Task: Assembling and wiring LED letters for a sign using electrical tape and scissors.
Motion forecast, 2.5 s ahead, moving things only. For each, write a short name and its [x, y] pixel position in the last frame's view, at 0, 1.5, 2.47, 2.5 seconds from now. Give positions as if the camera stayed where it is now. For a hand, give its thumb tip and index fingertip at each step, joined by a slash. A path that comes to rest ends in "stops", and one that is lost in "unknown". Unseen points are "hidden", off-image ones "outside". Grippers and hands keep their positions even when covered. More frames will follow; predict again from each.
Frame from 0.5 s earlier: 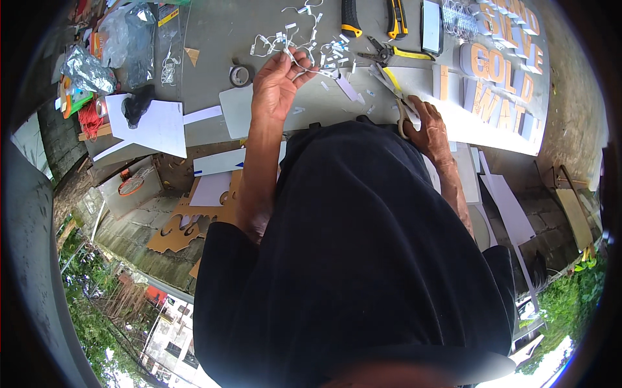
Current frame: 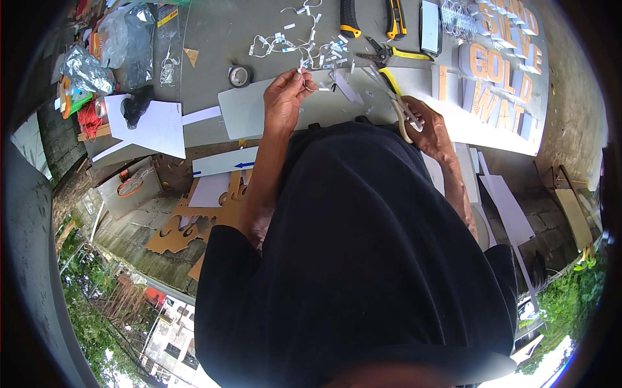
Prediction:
cream-handled scissors: [399, 102] [376, 64] [368, 43] [368, 43]
left hand: [299, 75]/[304, 70] [315, 73]/[314, 63] [330, 80]/[317, 48] [331, 81]/[318, 47]
right hand: [402, 126]/[404, 101] [387, 82]/[387, 64] [337, 80]/[337, 70] [339, 79]/[338, 70]

